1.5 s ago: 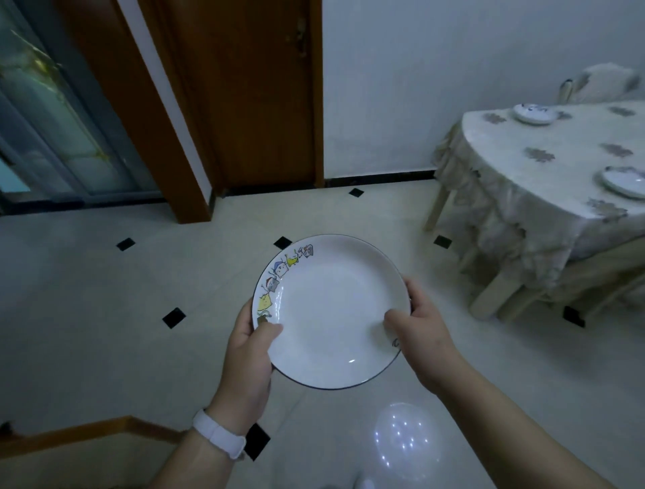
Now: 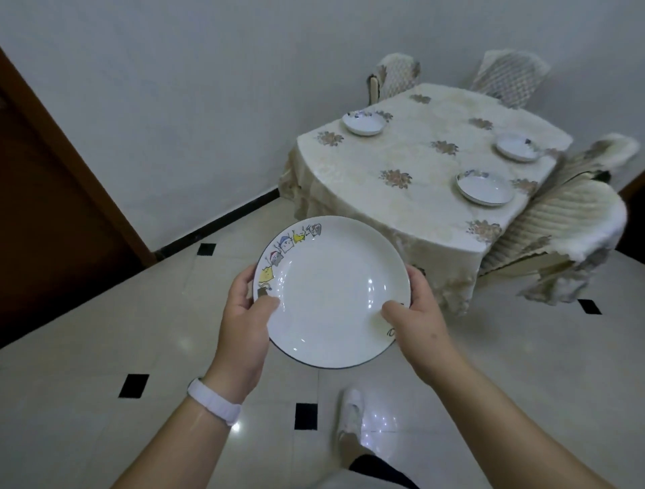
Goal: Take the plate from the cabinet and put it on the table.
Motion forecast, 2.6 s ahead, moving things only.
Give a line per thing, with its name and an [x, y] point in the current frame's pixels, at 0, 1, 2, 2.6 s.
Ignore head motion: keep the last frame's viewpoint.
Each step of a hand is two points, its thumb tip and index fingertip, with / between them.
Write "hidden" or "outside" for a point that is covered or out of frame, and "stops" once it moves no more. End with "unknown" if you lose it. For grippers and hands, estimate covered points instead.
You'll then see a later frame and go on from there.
white plate with cartoon rim: [332, 291] [392, 142] [379, 129] [376, 169]
left hand: [275, 302]/[270, 265] [360, 142]/[366, 122] [358, 123]/[372, 108] [358, 161]/[369, 153]
right hand: [388, 311]/[381, 269] [420, 155]/[425, 135] [392, 147]/[407, 136] [389, 184]/[399, 182]

